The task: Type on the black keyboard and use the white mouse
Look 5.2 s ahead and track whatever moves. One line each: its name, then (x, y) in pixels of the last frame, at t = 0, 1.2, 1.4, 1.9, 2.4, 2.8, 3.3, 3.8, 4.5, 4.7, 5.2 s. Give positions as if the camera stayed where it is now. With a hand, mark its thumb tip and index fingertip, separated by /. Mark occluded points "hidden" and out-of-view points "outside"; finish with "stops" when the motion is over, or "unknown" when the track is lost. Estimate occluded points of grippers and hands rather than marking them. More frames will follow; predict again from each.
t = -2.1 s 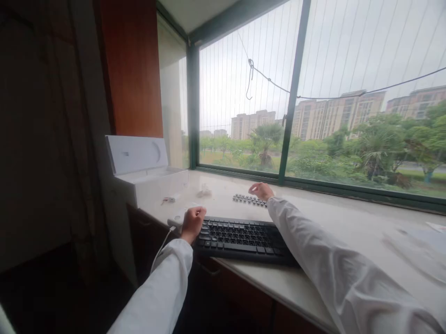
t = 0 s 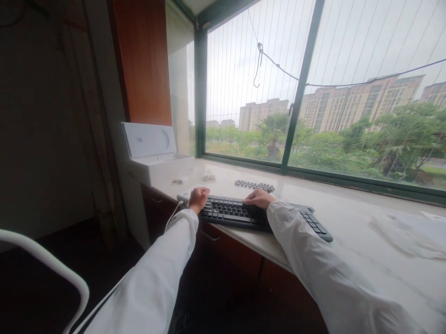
right hand: (243, 203)/(245, 203) (243, 203)/(245, 203) (243, 203)/(245, 203) (243, 202)/(245, 203) (242, 203)/(245, 204) (242, 203)/(245, 203) (242, 204)/(244, 205) (243, 204)/(244, 205) (243, 206)/(244, 205) (243, 203)/(244, 204) (266, 192)/(268, 198)

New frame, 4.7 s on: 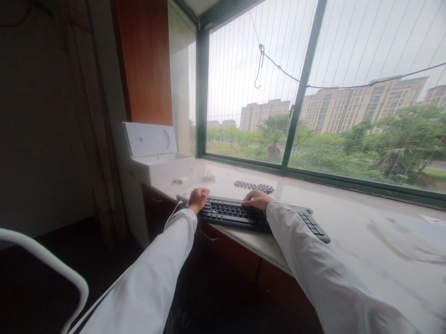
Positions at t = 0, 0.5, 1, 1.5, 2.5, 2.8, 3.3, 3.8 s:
small black keycap: hidden hidden hidden hidden (261, 183) (258, 181) (253, 180) (249, 202)
right hand: (242, 204)/(243, 204) (265, 193)/(267, 198) (267, 196)/(274, 198) (270, 188)/(276, 189) (260, 183)/(262, 184) (258, 182)/(260, 182) (253, 181)/(254, 181) (249, 201)/(250, 203)

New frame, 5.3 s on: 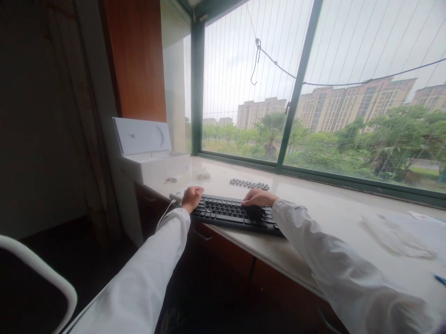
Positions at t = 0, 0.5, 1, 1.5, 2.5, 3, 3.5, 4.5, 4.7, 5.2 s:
right hand: (240, 206)/(246, 207) (240, 206)/(245, 207) (241, 206)/(245, 206) (241, 206)/(244, 207) (244, 200)/(246, 200) (243, 206)/(247, 207) (242, 204)/(245, 205) (261, 181)/(263, 182) (260, 181)/(262, 182) (257, 180)/(258, 180)

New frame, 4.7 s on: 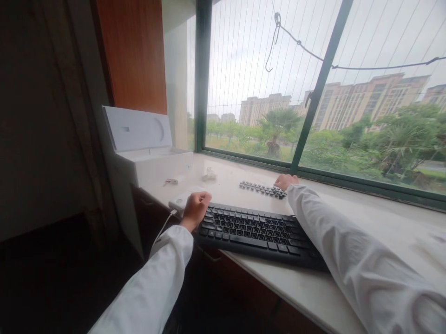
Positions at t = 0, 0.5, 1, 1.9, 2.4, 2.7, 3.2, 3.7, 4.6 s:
small black keycap: hidden (271, 183) (274, 187) (266, 219) stops
right hand: (275, 185)/(276, 186) (271, 184)/(272, 184) (273, 189)/(274, 187) (267, 220)/(267, 217) (268, 221)/(267, 218) (268, 222)/(267, 217) (267, 220)/(267, 216) (268, 222)/(270, 218) (267, 221)/(270, 216)

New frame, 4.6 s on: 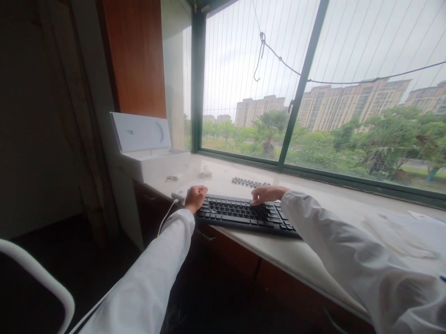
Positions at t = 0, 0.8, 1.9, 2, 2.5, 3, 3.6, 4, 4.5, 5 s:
right hand: (251, 205)/(256, 203) (252, 206)/(248, 200) (253, 206)/(248, 197) (253, 205)/(248, 197) (253, 205)/(249, 200) (253, 205)/(252, 201) (252, 205)/(254, 206) (255, 206)/(254, 207) (255, 206)/(256, 208) (257, 204)/(258, 210)

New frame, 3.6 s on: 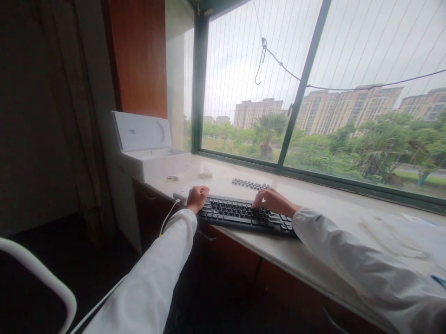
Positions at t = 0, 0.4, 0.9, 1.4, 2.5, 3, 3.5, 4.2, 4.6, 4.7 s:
right hand: (253, 206)/(255, 207) (255, 207)/(255, 208) (256, 207)/(257, 209) (257, 205)/(259, 212) (261, 208)/(260, 211) (261, 208)/(262, 213) unknown

